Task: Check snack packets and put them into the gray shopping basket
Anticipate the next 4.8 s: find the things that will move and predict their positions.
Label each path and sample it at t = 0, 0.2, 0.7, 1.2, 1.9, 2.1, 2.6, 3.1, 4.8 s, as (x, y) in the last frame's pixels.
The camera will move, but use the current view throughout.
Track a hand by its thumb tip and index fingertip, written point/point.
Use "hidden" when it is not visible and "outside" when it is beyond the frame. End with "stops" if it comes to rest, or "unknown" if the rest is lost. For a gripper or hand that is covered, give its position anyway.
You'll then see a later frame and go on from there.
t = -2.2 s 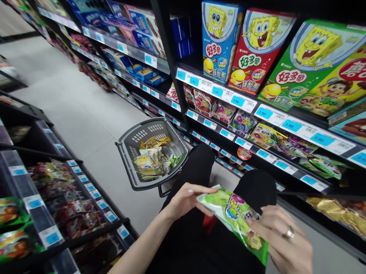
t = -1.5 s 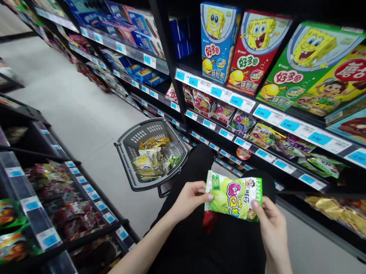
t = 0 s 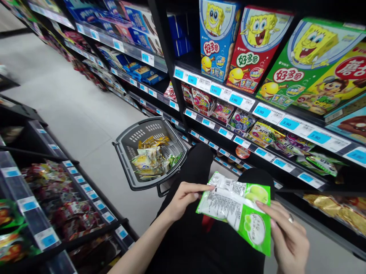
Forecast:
green QQ gummy candy packet: (236, 209) (230, 208) (230, 203) (225, 200) (225, 195) (223, 191) (225, 193) (227, 194) (207, 221)
left hand: (203, 191)/(213, 189) (208, 191)/(209, 188) (208, 190)/(203, 189) (204, 185)/(199, 187) (204, 184)/(200, 186) (202, 182)/(199, 185) (203, 183)/(199, 185) (206, 186)/(201, 188) (176, 208)/(178, 204)
right hand: (269, 221)/(260, 207) (257, 220)/(252, 211) (253, 207)/(264, 203) (253, 211)/(257, 192) (250, 204)/(253, 191) (247, 206)/(250, 188) (248, 201)/(250, 193) (250, 200)/(251, 202) unknown

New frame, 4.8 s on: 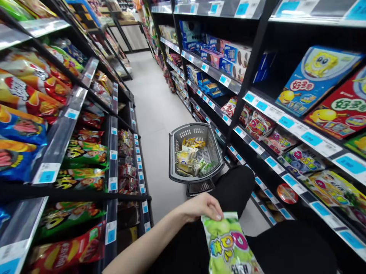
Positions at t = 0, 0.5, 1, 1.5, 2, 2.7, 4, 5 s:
green QQ gummy candy packet: (229, 247) (206, 162) (210, 162) stops
green QQ gummy candy packet: outside outside outside outside outside outside (305, 261) (306, 258)
left hand: (222, 218)/(221, 215) (205, 154)/(204, 152) unknown

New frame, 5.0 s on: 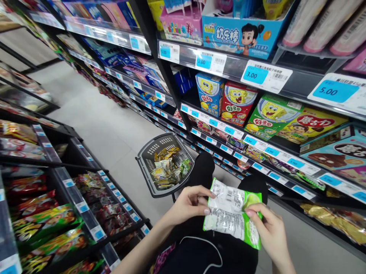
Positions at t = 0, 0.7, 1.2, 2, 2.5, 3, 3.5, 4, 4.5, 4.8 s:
green QQ gummy candy packet: (233, 213) (235, 216) (243, 225) (241, 225) (244, 230) (233, 239) (234, 226) (234, 219) (232, 212) (235, 211)
left hand: (212, 213)/(215, 201) (212, 205)/(219, 205) (221, 215)/(222, 211) (223, 199)/(213, 211) (223, 206)/(215, 188) (209, 218)/(200, 198) (209, 199)/(200, 189) (208, 197)/(201, 190) (210, 190)/(200, 181) (213, 189)/(204, 176)
right hand: (247, 210)/(245, 216) (252, 216)/(249, 218) (263, 227)/(259, 231) (262, 220)/(278, 243) (269, 227)/(281, 223) (267, 229)/(262, 191) (274, 247)/(268, 199) (264, 225)/(259, 202) (267, 232)/(264, 201) (264, 228)/(262, 203)

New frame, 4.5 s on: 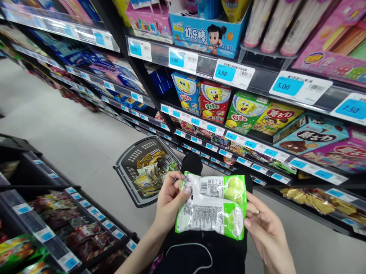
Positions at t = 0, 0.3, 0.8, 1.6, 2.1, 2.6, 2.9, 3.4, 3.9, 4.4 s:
green QQ gummy candy packet: (212, 205) (212, 204) (213, 203) (217, 203) (218, 207) (220, 206) (226, 207) (235, 216) (232, 211) (232, 199)
left hand: (191, 187)/(182, 180) (195, 186)/(186, 175) (197, 185)/(189, 175) (199, 190)/(199, 175) (197, 194)/(198, 178) (198, 190)/(198, 176) (206, 193)/(206, 200) (205, 213)/(202, 227) (193, 199)/(201, 197) (212, 212)/(214, 206)
right hand: (246, 218)/(243, 190) (243, 215)/(241, 192) (242, 210)/(238, 192) (247, 207)/(245, 198) (246, 199)/(246, 191) (242, 205)/(243, 189) (244, 197)/(244, 204) (256, 214)/(262, 226) (261, 223)/(252, 217) (246, 196)/(246, 189)

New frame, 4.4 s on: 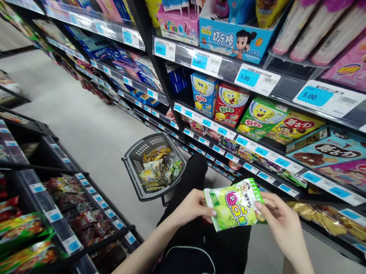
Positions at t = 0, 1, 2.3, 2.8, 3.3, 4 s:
green QQ gummy candy packet: (235, 205) (229, 222) (175, 169) stops
green QQ gummy candy packet: (295, 179) (295, 179) (295, 179) (295, 179) (284, 172) (279, 202)
left hand: (219, 215)/(221, 209) (214, 215)/(212, 219) (172, 174)/(170, 172) (175, 181)/(176, 178) (187, 183)/(189, 177) (236, 199)/(241, 188)
right hand: (255, 204)/(255, 196) (249, 228)/(233, 222) (240, 214)/(239, 217) (291, 183)/(295, 180) (288, 167)/(294, 164) (296, 210)/(285, 212)

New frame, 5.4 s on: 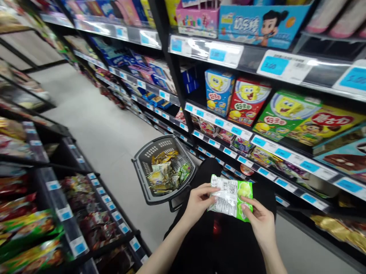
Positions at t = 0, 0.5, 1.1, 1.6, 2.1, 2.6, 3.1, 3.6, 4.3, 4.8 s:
green QQ gummy candy packet: (230, 198) (199, 209) (203, 212) (204, 214) (207, 214) (205, 210) (206, 209) stops
left hand: (216, 198)/(219, 191) (188, 211)/(192, 210) (192, 212)/(192, 213) (193, 210)/(186, 218) (193, 211)/(185, 218) (192, 208)/(187, 212) (194, 208)/(191, 212) (194, 207)/(191, 211) (194, 208)/(191, 212) (194, 209)/(191, 214)
right hand: (241, 205)/(240, 198) (209, 202)/(209, 206) (211, 204)/(213, 208) (211, 206)/(219, 203) (215, 207)/(214, 203) (219, 211)/(216, 201) (218, 209)/(216, 202) (218, 211)/(216, 199) (220, 204)/(221, 205) (221, 203)/(220, 192)

